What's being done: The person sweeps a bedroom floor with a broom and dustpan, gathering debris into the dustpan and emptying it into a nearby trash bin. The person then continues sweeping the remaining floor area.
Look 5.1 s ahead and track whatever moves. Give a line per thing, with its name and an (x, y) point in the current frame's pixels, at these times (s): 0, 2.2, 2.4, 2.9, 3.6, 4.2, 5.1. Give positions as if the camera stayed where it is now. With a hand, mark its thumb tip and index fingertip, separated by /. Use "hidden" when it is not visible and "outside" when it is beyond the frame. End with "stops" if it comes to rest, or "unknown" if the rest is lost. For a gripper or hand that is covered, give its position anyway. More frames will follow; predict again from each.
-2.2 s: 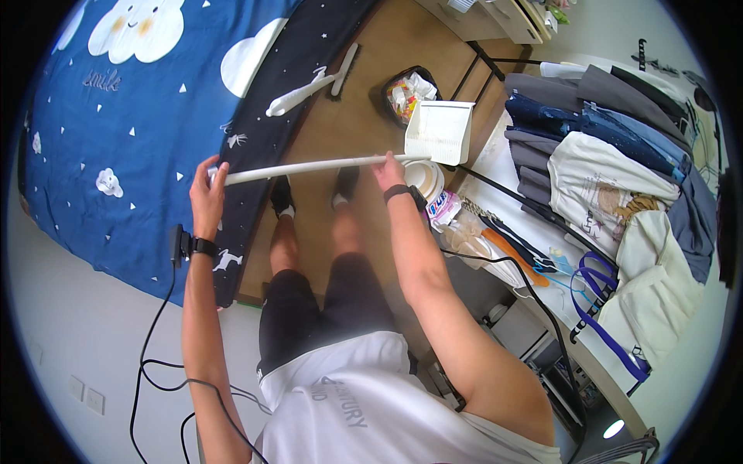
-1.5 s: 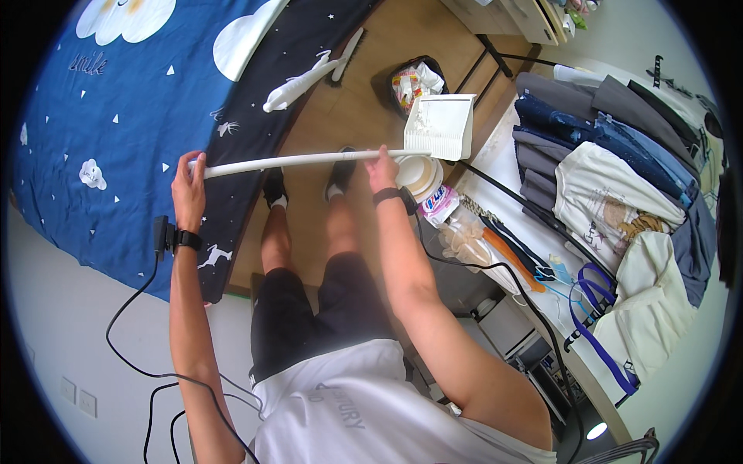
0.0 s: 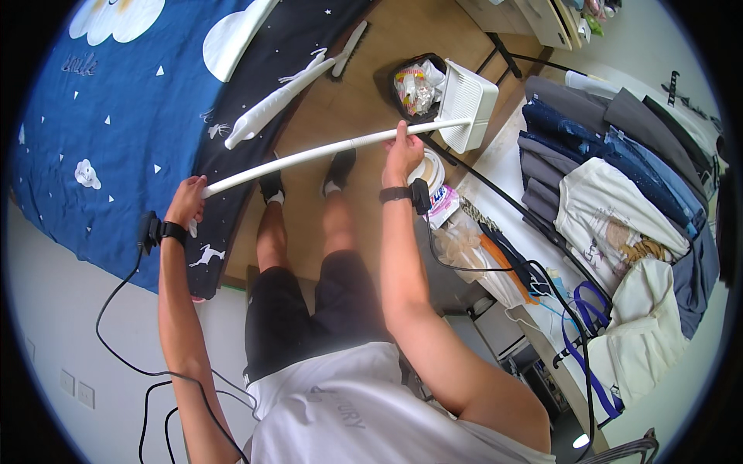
white long-handled dustpan: (466, 109) (477, 132) (480, 154) (474, 152) (489, 134) (469, 139) (463, 157)
left hand: (204, 173)/(205, 188) (179, 200)/(172, 188) (174, 233)/(161, 212) (382, 189)/(374, 172) (405, 174)/(403, 166) (403, 177)/(386, 177) (407, 205)/(392, 203)
right hand: (404, 122)/(402, 131) (407, 152)/(397, 152) (403, 163)/(393, 162) (386, 164)/(373, 159) (451, 121)/(463, 122) (444, 122)/(449, 120) (438, 105)/(441, 101)

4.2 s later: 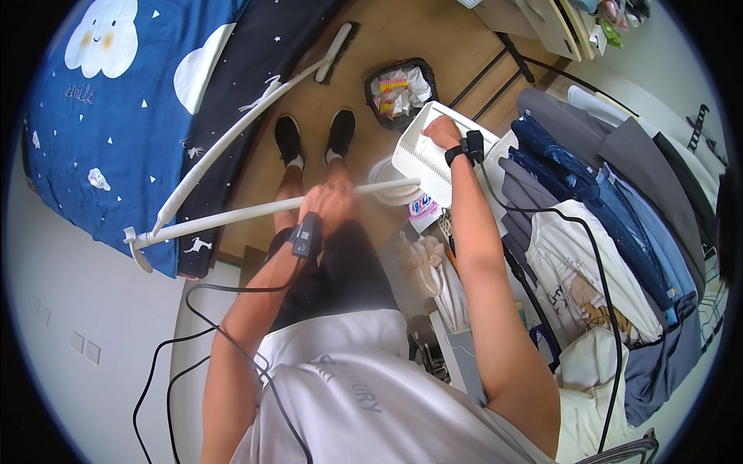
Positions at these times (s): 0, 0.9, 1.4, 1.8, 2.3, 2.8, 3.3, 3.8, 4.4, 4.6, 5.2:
white long-handled dustpan: (430, 162) (423, 173) (438, 166) (394, 172) (372, 195) (369, 194) (381, 164) (392, 139) (414, 127) (414, 129) (316, 166)
white broom with dark bristles: (246, 119) (246, 119) (246, 119) (256, 115) (476, 152) (538, 283) (515, 399) (472, 433) (477, 454) (477, 453) (363, 383)
left hand: (354, 199)/(337, 197) (358, 224)/(346, 220) (349, 224)/(335, 218) (327, 225)/(315, 223) (304, 229)/(289, 227) (296, 207)/(289, 206) (319, 168)/(315, 174) (333, 156)/(331, 152) (343, 140)/(339, 136) (342, 142)/(337, 141) (278, 167)/(270, 165)
right hand: (421, 134)/(428, 132) (421, 114)/(427, 109) (336, 107)/(338, 88) (262, 109)/(263, 102) (487, 151)/(478, 142) (541, 304)/(546, 283) (511, 411)/(514, 405) (464, 431)/(465, 424) (469, 453)/(472, 447) (469, 449)/(473, 446) (360, 388)/(364, 377)

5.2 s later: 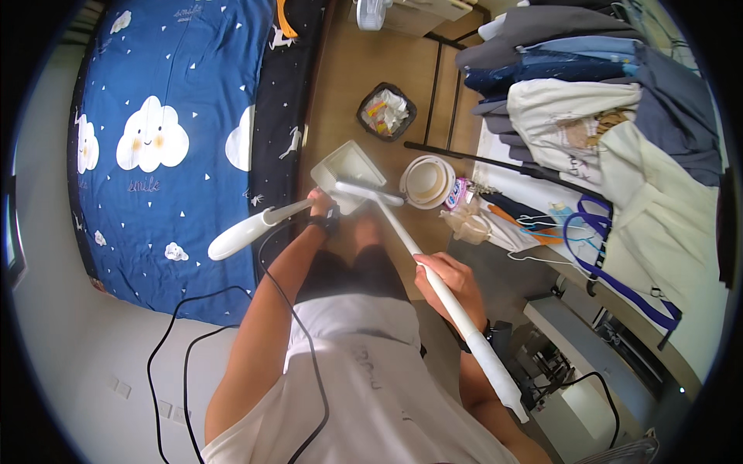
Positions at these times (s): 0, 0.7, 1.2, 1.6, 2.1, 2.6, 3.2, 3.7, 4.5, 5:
white long-handled dustpan: (346, 176) (343, 165) (332, 173) (332, 173) (332, 173) (332, 173) (328, 178) (325, 178) (330, 171) (329, 172)
white broom with dark bristles: (419, 256) (393, 230) (396, 226) (391, 214) (391, 216) (398, 214) (380, 196) (357, 216) (361, 246) (374, 216)
left hand: (322, 197)/(316, 198) (330, 187)/(324, 182) (358, 234)/(361, 221) (366, 251)/(369, 246) (372, 229)/(371, 231) (380, 243)/(381, 241) (308, 231)/(304, 216) (316, 224)/(314, 223) (339, 217)/(338, 219) (335, 222)/(332, 222)
right hand: (423, 272)/(422, 259) (391, 235)/(394, 226) (392, 228)/(396, 221) (388, 214)/(389, 208) (390, 218)/(391, 212) (394, 215)/(395, 208) (377, 199)/(376, 193) (352, 219)/(352, 215) (367, 259)/(362, 251) (371, 218)/(368, 212)

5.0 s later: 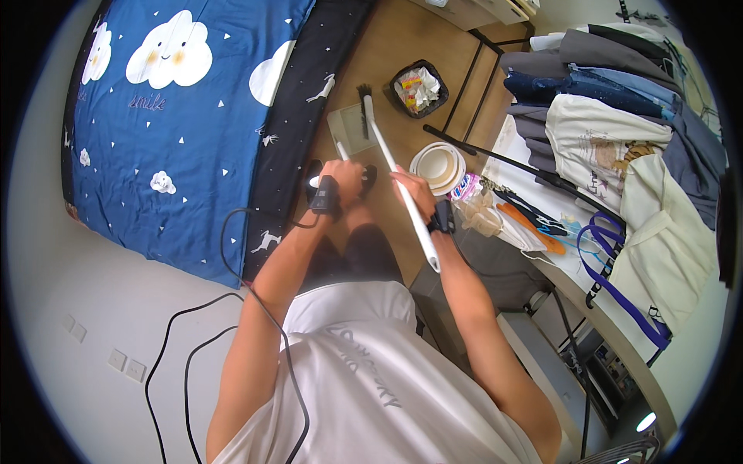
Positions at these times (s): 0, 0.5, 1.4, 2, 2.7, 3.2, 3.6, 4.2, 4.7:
white long-handled dustpan: (352, 130) (356, 129) (357, 116) (358, 116) (359, 117) (384, 130) (386, 135) stops
white broom with dark bristles: (399, 181) (382, 210) (443, 204) (419, 226) (403, 200) (413, 224) (408, 228) (423, 218) (427, 229)
left hand: (356, 178)/(352, 178) (352, 180)/(349, 179) (339, 202)/(339, 196) (338, 206)/(340, 197) (339, 202)/(342, 192) (359, 211)/(364, 203) (379, 215)/(371, 208) (383, 201)/(377, 198) (388, 204)/(384, 198)
right hand: (396, 182)/(394, 175) (383, 224)/(379, 214) (453, 206)/(448, 200) (433, 232)/(426, 228) (407, 196)/(403, 194) (418, 224)/(416, 220) (414, 231)/(411, 226) (423, 217)/(421, 215) (430, 227)/(429, 223)

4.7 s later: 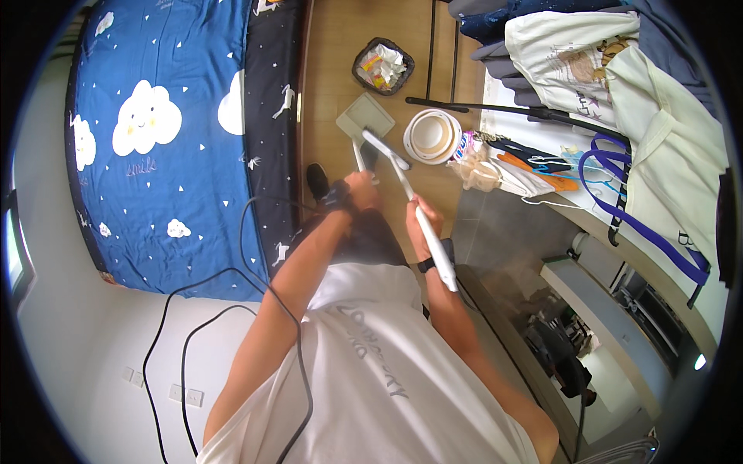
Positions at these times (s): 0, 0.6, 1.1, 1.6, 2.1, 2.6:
white long-handled dustpan: (365, 121) (357, 120) (361, 120) (371, 124) (393, 143) (394, 160)
white broom with dark bristles: (414, 202) (393, 175) (402, 189) (397, 201) (399, 226) (447, 266)
right hand: (416, 199)/(415, 195) (391, 170)/(390, 176) (400, 198)/(404, 188) (394, 211)/(396, 201) (393, 233)/(399, 225) (449, 265)/(451, 260)

